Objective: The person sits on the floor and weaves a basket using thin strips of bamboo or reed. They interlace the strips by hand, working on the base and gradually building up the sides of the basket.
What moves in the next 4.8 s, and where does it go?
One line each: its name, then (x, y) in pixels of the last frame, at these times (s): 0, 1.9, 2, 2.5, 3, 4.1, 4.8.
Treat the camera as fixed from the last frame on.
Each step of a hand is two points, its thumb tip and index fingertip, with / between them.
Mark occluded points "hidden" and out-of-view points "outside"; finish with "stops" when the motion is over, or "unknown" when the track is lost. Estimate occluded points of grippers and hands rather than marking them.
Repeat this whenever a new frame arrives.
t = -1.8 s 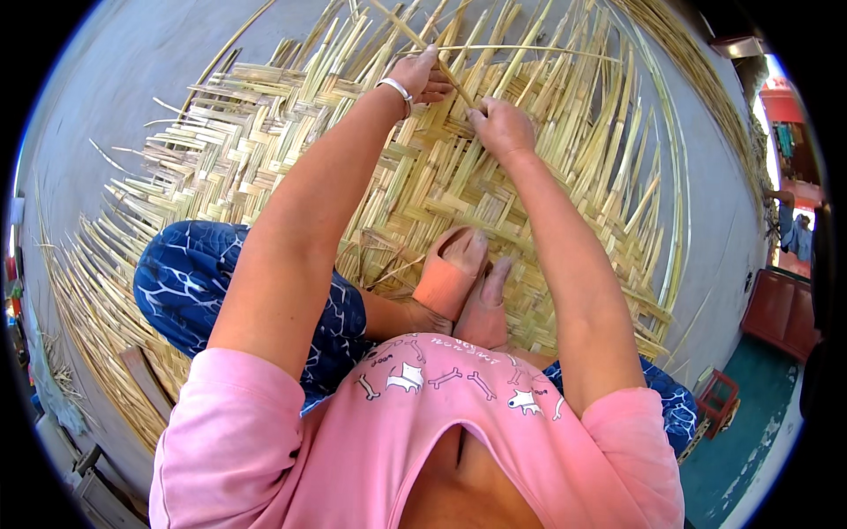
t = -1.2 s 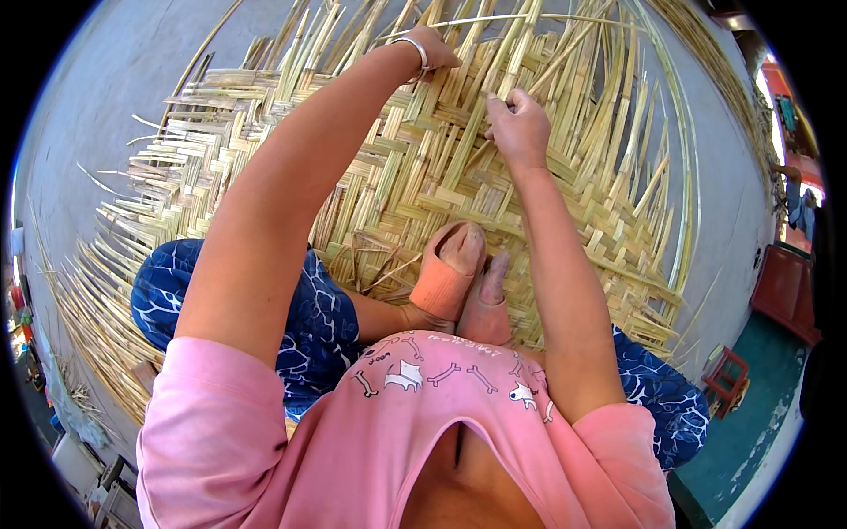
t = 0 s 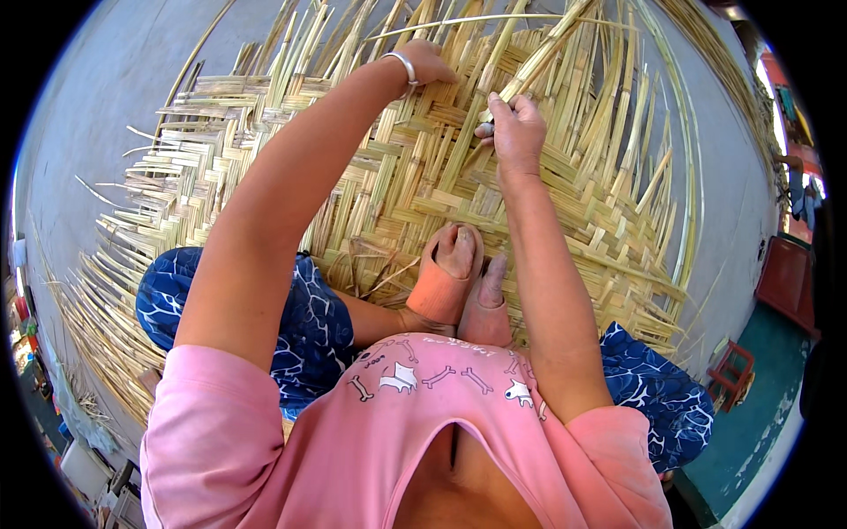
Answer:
pale yellow flat reed strip: (510, 95) (464, 94) (454, 86) (425, 80) (418, 72) (430, 56) (398, 72)
left hand: (457, 78)/(447, 72) (455, 53)/(451, 56) (424, 48)/(427, 45) (374, 62)/(382, 56) (357, 69)/(352, 58) (415, 60)/(391, 54) (363, 38)/(369, 32)
right hand: (493, 94)/(494, 111) (464, 102)/(468, 88) (466, 104)/(464, 92) (472, 121)/(464, 101) (433, 81)/(429, 67) (418, 67)/(424, 79) (412, 85)/(409, 74)

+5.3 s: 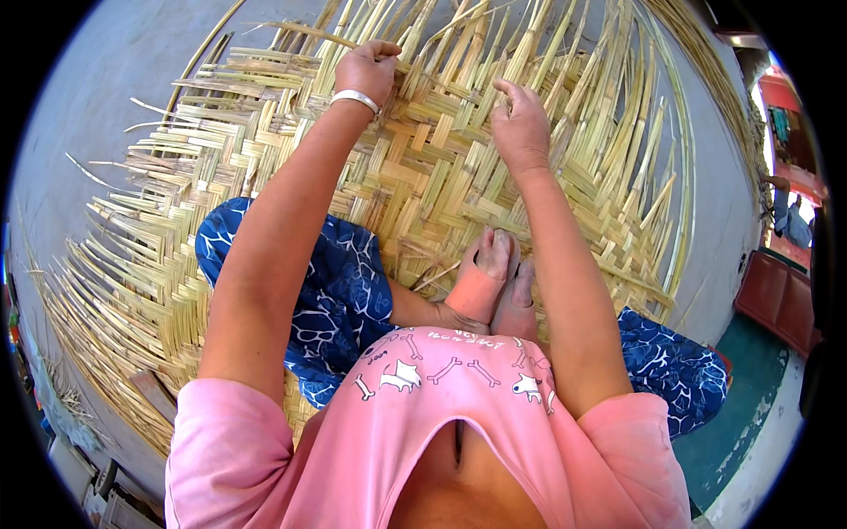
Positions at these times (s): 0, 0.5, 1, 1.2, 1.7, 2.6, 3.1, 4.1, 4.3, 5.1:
pale yellow flat reed strip: (443, 86) (442, 90) (399, 72) (377, 70) (393, 51) (407, 52) (399, 55) (389, 64) (380, 68) (373, 78)
left hand: (392, 57)/(395, 53) (387, 63)/(388, 60) (340, 45)/(346, 38) (316, 49)/(324, 40) (359, 41)/(368, 33) (393, 50)/(391, 48) (360, 30)/(360, 30) (363, 35)/(359, 36) (356, 43)/(348, 41) (333, 65)/(319, 69)
right hand: (500, 108)/(497, 87) (503, 125)/(482, 97) (481, 106)/(468, 94) (399, 79)/(395, 64) (393, 63)/(404, 66) (397, 69)/(401, 64) (393, 54)/(395, 53) (394, 54)/(395, 49) (392, 59)/(391, 54) (455, 125)/(462, 88)

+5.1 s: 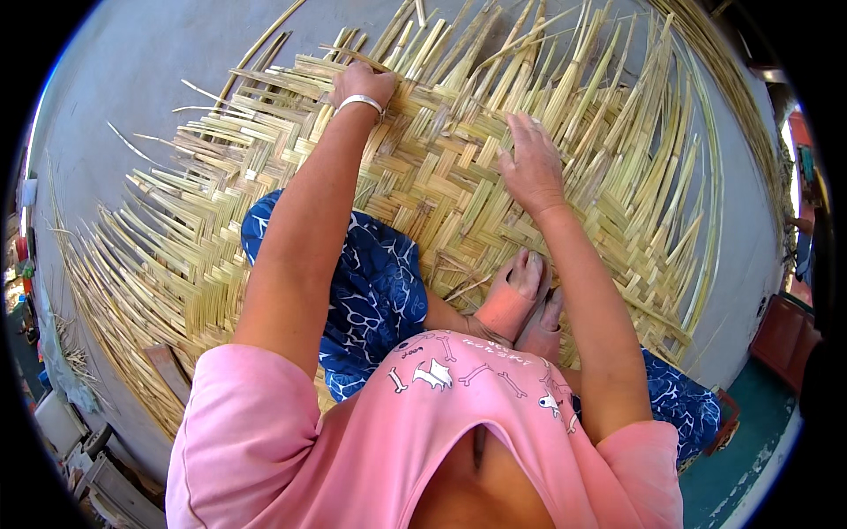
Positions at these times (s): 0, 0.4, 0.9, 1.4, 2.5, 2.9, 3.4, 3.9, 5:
pale yellow flat reed strip: (426, 93) (454, 113) hidden hidden hidden hidden hidden hidden hidden
long yellow-green flat reed strip: (556, 259) (556, 259) (606, 282) (621, 266) (696, 287) (684, 254) (651, 213) (661, 209) (637, 192)
left hand: (389, 75)/(375, 78) (396, 81)/(385, 81) (507, 145)/(498, 139) (596, 220)/(589, 234) (680, 17)/(660, 2) (565, 140)/(553, 122) (561, 155)/(542, 147) (561, 127)/(555, 110) (631, 128)/(625, 140)
right hand: (501, 146)/(510, 112) (495, 172)/(506, 140) (607, 287)/(609, 277) (609, 267)/(613, 255) (677, 270)/(670, 271) (672, 252)/(676, 246) (638, 209)/(636, 204) (644, 207)/(641, 201) (621, 184)/(617, 179)

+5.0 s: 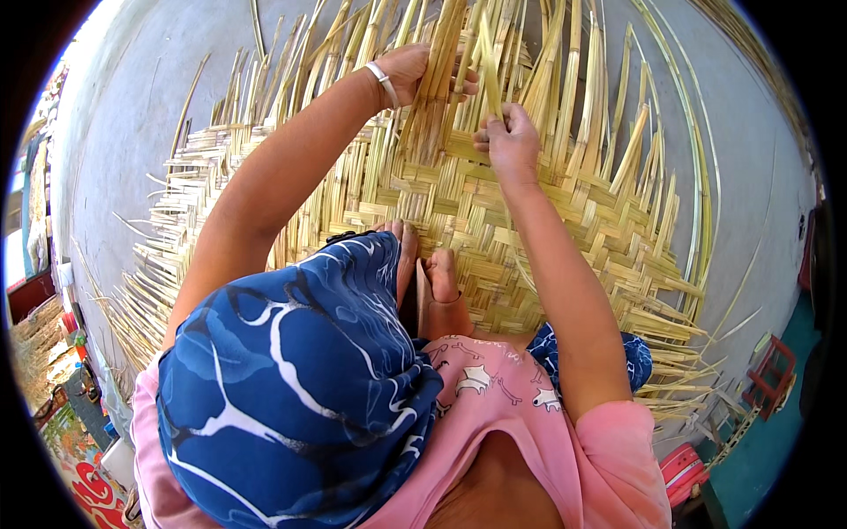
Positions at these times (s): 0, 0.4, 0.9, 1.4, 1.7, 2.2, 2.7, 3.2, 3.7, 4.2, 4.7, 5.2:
long yellow-green flat reed strip: (496, 116) (471, 105) (425, 110) (406, 110) (388, 104) (392, 101) (410, 102) (405, 104) (409, 105) (408, 111) (390, 115) (355, 106)
left hand: (459, 51)/(468, 66) (395, 46)/(397, 43) (342, 88)/(342, 90) (317, 96)/(323, 98) (297, 98)/(304, 101) (341, 73)/(350, 69) (378, 75)/(366, 73) (389, 93)/(365, 81) (381, 91)/(380, 88) (336, 86)/(339, 77) (282, 110)/(284, 99) (281, 96)/(285, 90)
right hand: (490, 117)/(488, 113) (471, 111)/(476, 119) (487, 117)/(505, 119) (440, 116)/(440, 104) (384, 108)/(388, 92) (384, 104)/(397, 101) (392, 104)/(403, 105) (394, 103)/(401, 107) (395, 103)/(401, 104) (392, 110)/(393, 101) (383, 110)/(377, 108) (326, 103)/(341, 103)

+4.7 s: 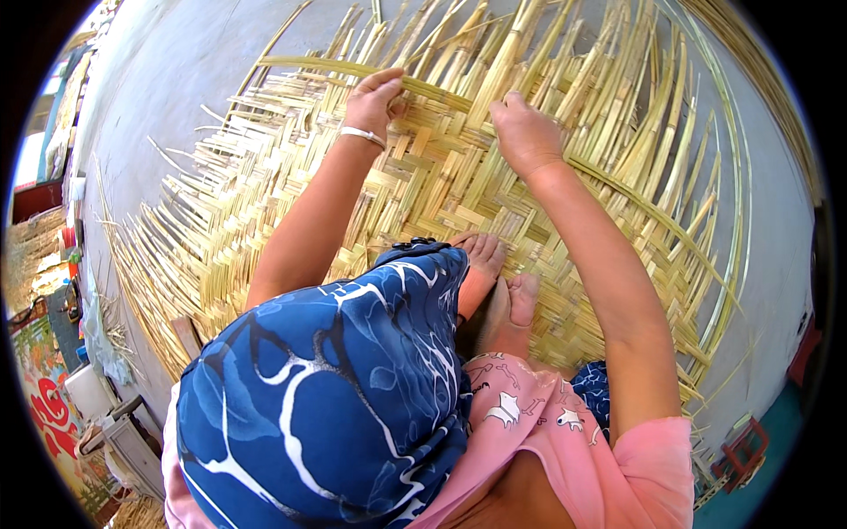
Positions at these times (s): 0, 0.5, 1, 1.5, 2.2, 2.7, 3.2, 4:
long yellow-green flat reed strip: (510, 128) (477, 107) (485, 105) (487, 114) (489, 109) (494, 111) (486, 112) (485, 110)
left hand: (397, 82)/(400, 71) (395, 67)/(398, 63) (416, 61)/(416, 64) (424, 59)/(412, 56) (457, 52)/(429, 23) (465, 64)/(451, 57) outside (331, 70)/(335, 63)
right hand: (505, 122)/(499, 117) (449, 93)/(462, 98) (458, 89)/(467, 98) (458, 90)/(467, 101) (467, 88)/(476, 87) (470, 91)/(480, 90) (458, 98)/(462, 78) (472, 108)/(466, 104)

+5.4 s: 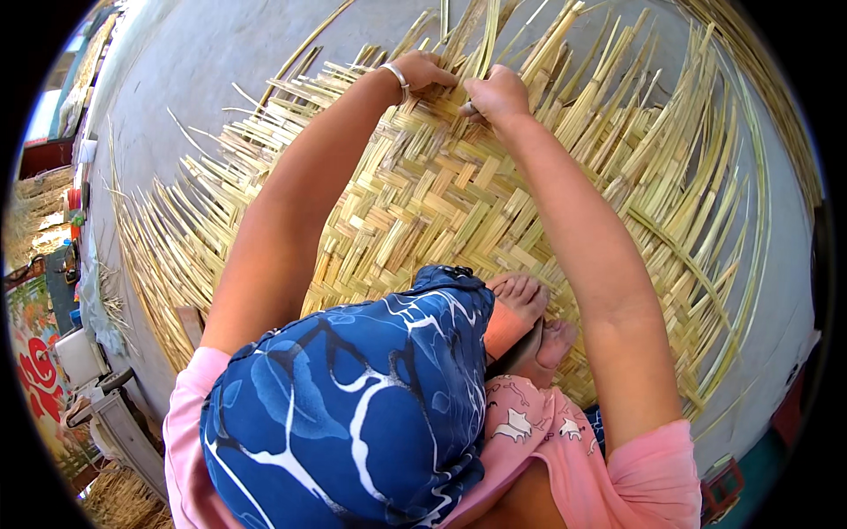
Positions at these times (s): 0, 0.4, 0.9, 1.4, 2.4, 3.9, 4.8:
long yellow-green flat reed strip: (536, 145) (538, 149) (541, 150) (537, 151) (558, 163) (688, 286) (720, 356)
left hand: (457, 79)/(447, 79) (461, 86)/(447, 81) (459, 79)/(447, 80) (455, 79)/(454, 79) (410, 89)/(400, 75) (552, 188)/(565, 156) (572, 176)/(581, 143)
right hand: (473, 83)/(477, 86) (474, 84)/(478, 88) (470, 85)/(478, 87) (463, 94)/(467, 88) (478, 137)/(464, 115) (695, 290)/(692, 283) (726, 364)/(725, 357)

